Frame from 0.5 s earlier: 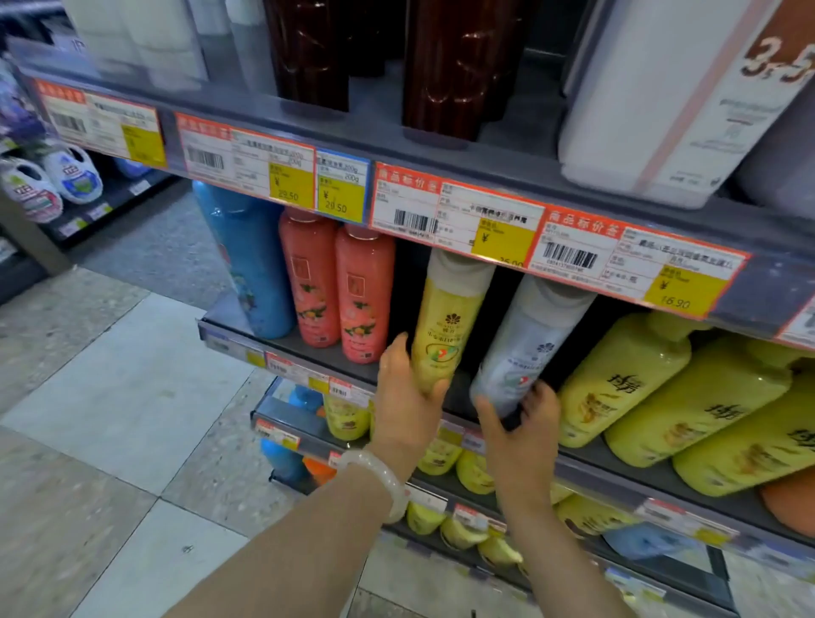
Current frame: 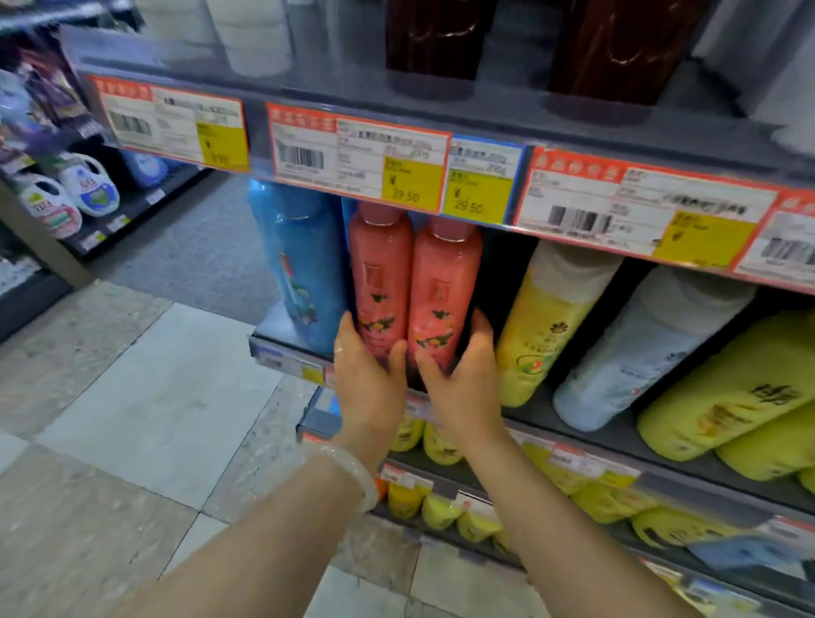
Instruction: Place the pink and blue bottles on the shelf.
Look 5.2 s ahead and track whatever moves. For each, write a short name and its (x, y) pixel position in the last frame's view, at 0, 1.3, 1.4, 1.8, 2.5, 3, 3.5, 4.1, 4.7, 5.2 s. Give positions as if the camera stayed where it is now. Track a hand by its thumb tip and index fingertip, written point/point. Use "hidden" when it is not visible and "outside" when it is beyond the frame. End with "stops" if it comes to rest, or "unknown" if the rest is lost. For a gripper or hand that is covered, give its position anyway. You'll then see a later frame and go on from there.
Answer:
blue bottle: hidden (278, 245) (278, 245) (293, 239) (297, 243) (302, 244) (309, 252) (323, 267) (324, 279) (323, 278)
blue bottle: (309, 270) (309, 270) (309, 270) (311, 264) (309, 260) (305, 258) (291, 257) (278, 230) stops
blue bottle: hidden hidden hidden hidden (261, 165) (261, 165) (261, 165) (261, 165) (271, 162) (278, 165)
left hand: (403, 340)/(358, 315) (280, 353)/(250, 325) (271, 322)/(238, 287) (302, 300)/(293, 252) (290, 312)/(290, 264) (293, 314)/(289, 270) (279, 325)/(288, 268) (285, 265)/(294, 246) (319, 269)/(337, 235) (319, 271)/(339, 236)
right hand: (413, 346)/(463, 307) (313, 377)/(350, 340) (294, 357)/(346, 319) (290, 313)/(342, 300) (299, 309)/(346, 300) (302, 308)/(348, 301) (293, 305)/(346, 306) (283, 334)/(311, 326) (261, 287)/(303, 297) (268, 290)/(295, 290)

